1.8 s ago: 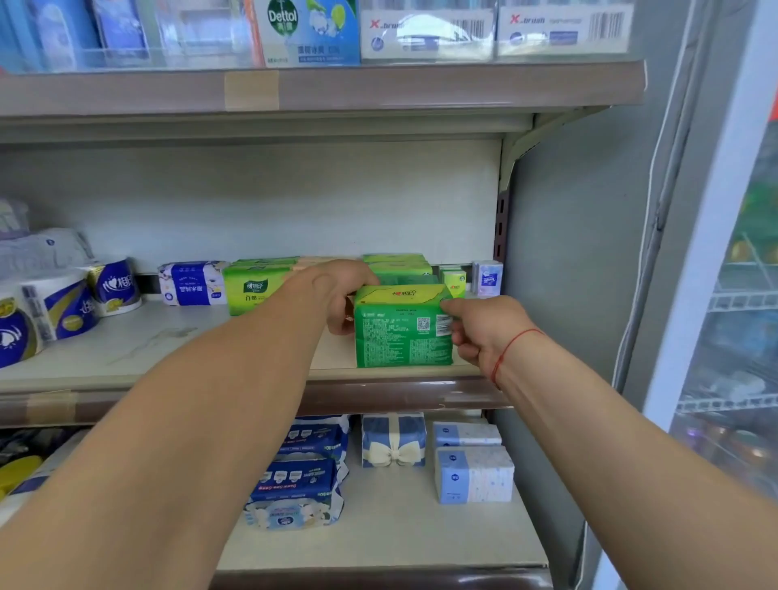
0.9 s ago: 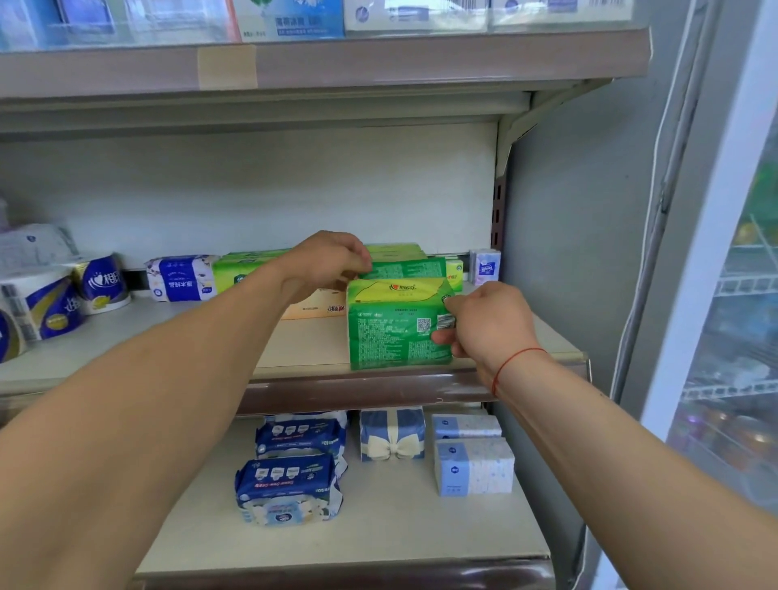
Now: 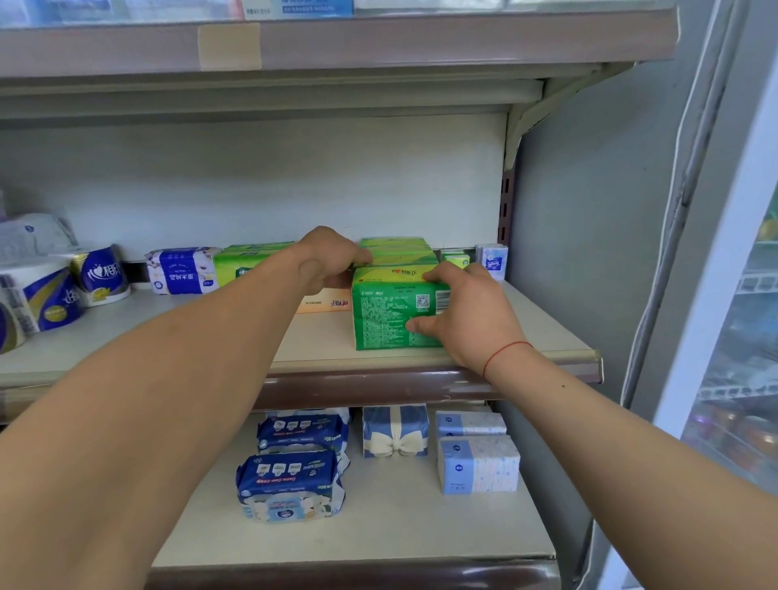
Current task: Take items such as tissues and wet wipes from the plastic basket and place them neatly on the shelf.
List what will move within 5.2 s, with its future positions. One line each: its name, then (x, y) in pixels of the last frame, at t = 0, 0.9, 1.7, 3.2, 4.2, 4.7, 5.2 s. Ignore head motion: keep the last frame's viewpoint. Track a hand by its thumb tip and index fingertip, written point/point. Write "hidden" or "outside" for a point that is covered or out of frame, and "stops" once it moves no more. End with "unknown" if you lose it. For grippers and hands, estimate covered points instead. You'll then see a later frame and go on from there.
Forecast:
left hand: (374, 261)/(363, 264) (287, 290)/(305, 296) outside outside outside outside outside
right hand: (406, 323)/(427, 274) (456, 346)/(438, 349) outside outside outside outside outside

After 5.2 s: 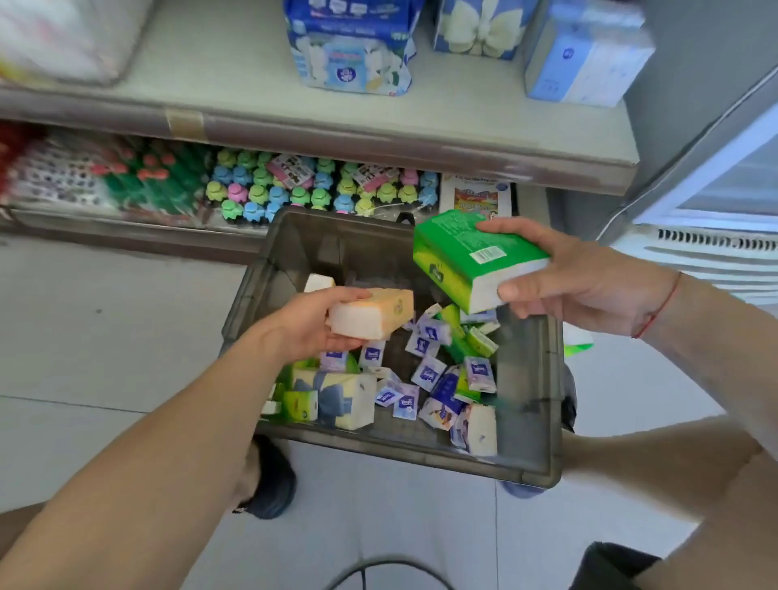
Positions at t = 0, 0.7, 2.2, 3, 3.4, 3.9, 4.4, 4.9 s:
lime green tissue pack: (477, 258) (541, 192) hidden hidden hidden hidden outside outside
orange tissue pack: (372, 313) (298, 215) hidden outside outside stops
left hand: (368, 298)/(370, 303) (302, 278)/(310, 209) unknown
right hand: (501, 304)/(475, 237) (585, 143)/(563, 172) unknown

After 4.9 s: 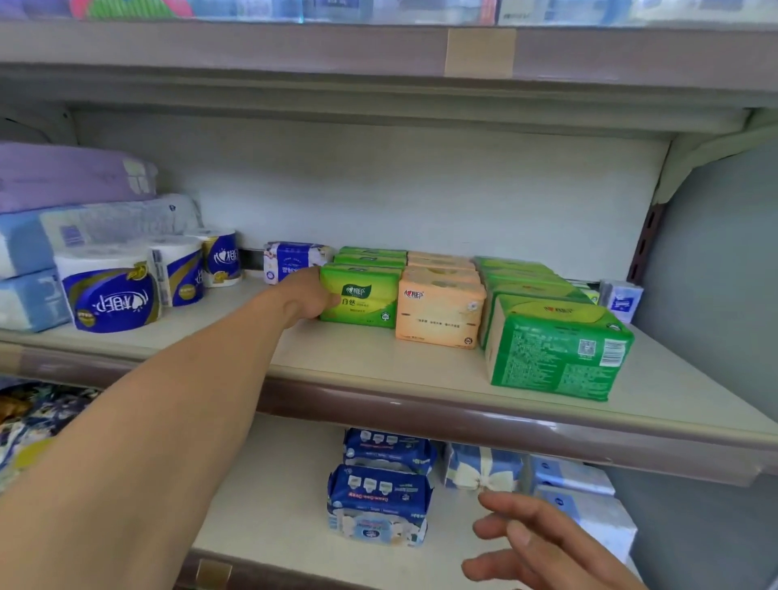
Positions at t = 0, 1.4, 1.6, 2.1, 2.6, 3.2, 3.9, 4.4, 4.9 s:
lime green tissue pack: (359, 296) (372, 349) stops
left hand: (338, 300)/(336, 289) outside outside outside outside outside outside outside outside
right hand: outside/(470, 526) outside outside outside outside outside outside outside outside

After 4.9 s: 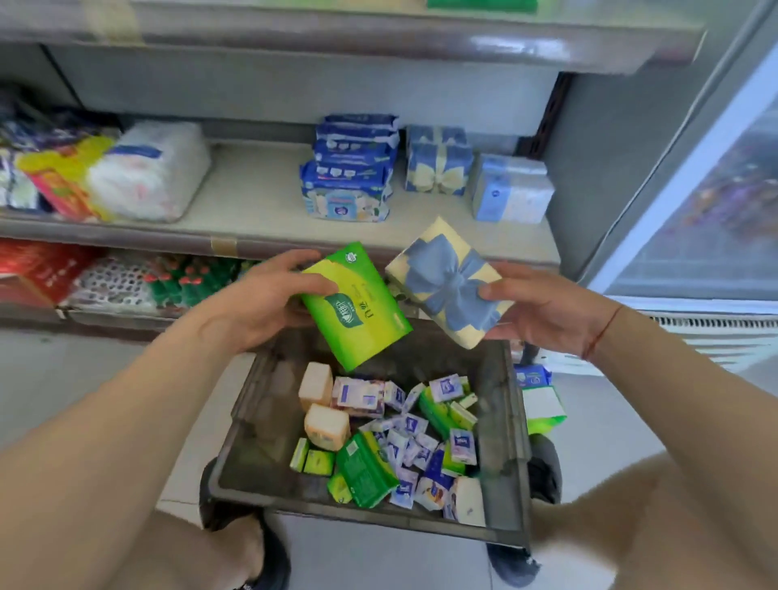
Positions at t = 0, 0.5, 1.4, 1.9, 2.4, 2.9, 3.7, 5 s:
cream tissue pack with blue bow print: (449, 282) (464, 228) (480, 217) (439, 192) (439, 198) (435, 181) (433, 169) (439, 166)
lime green tissue pack: (355, 305) (364, 285) (335, 284) (359, 291) (363, 283) (370, 283) (373, 238) outside
left hand: (334, 291)/(338, 259) (363, 252)/(377, 236) (346, 252)/(352, 252) (369, 257)/(377, 253) (374, 251)/(380, 248) (381, 248)/(387, 246) (373, 211)/(379, 209) outside
right hand: (478, 297)/(460, 277) (474, 264)/(446, 238) (512, 186)/(496, 201) (452, 188)/(474, 195) (462, 210)/(458, 177) (464, 192)/(461, 182) (448, 176)/(447, 159) (452, 104)/(431, 94)

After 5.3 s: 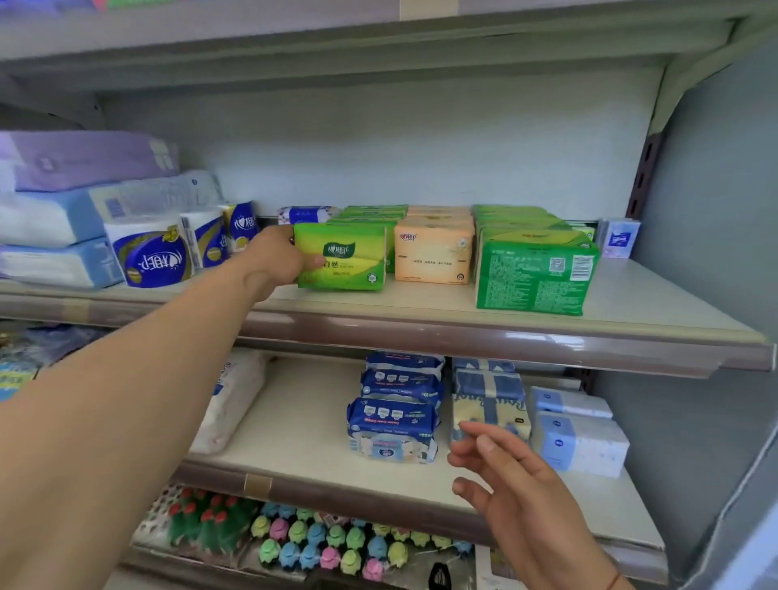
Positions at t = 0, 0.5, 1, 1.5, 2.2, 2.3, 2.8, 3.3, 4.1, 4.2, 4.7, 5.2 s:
lime green tissue pack: outside outside outside outside outside outside outside outside outside outside (541, 572) outside
orange tissue pack: outside outside outside outside outside outside outside outside outside outside (392, 577) outside
left hand: (321, 264)/(315, 248) (337, 261)/(331, 246) (321, 257)/(318, 261) (411, 571)/(412, 568) outside outside outside outside outside/(343, 578) outside/(344, 563) (350, 570)/(361, 532) outside/(401, 557)
right hand: (477, 452)/(457, 431) (479, 394)/(454, 372) (502, 409)/(479, 391) (503, 573)/(483, 558) outside outside outside outside outside outside outside/(560, 541) outside/(566, 537)

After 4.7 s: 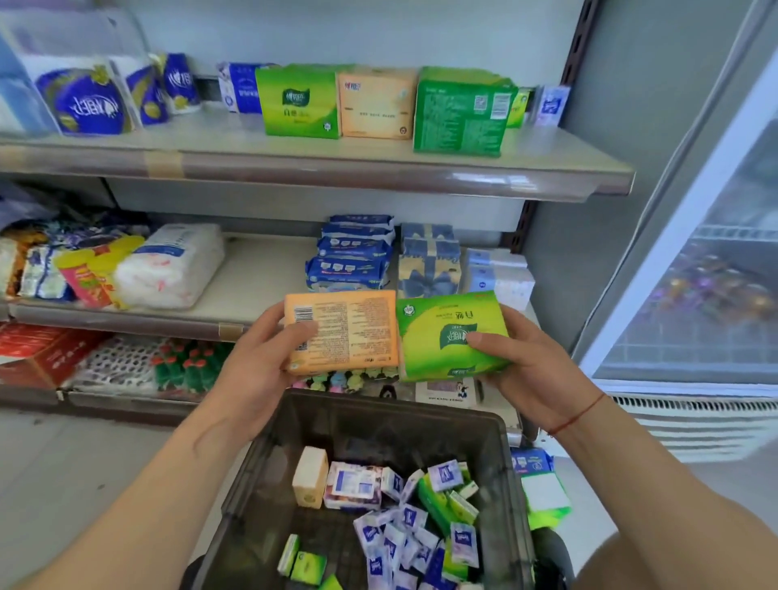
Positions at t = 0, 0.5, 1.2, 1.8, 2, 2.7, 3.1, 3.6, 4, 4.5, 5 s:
lime green tissue pack: (451, 336) (455, 350) (333, 282) (285, 234) (283, 192) (265, 86) (280, 91) stops
orange tissue pack: (342, 331) (367, 349) (368, 319) (413, 278) (398, 255) (348, 125) (325, 112) (356, 144) (391, 169) (356, 206) (346, 54)
left hand: (310, 328)/(318, 310) (339, 330)/(349, 321) (363, 324)/(355, 310) (281, 269)/(254, 229) (266, 225)/(252, 199) (254, 113)/(252, 106) (266, 107)/(263, 103) (264, 110)/(241, 100) (316, 184)/(364, 228) (339, 236)/(351, 235) (320, 83)/(299, 46)
right hand: (469, 342)/(464, 311) (448, 339)/(469, 306) (422, 344)/(417, 324) (460, 317)/(455, 284) (454, 301)/(448, 269) (421, 220)/(420, 179) (397, 218)/(414, 191) (421, 212)/(418, 183) (438, 253)/(454, 201) (450, 278)/(475, 204) (462, 287)/(465, 234)

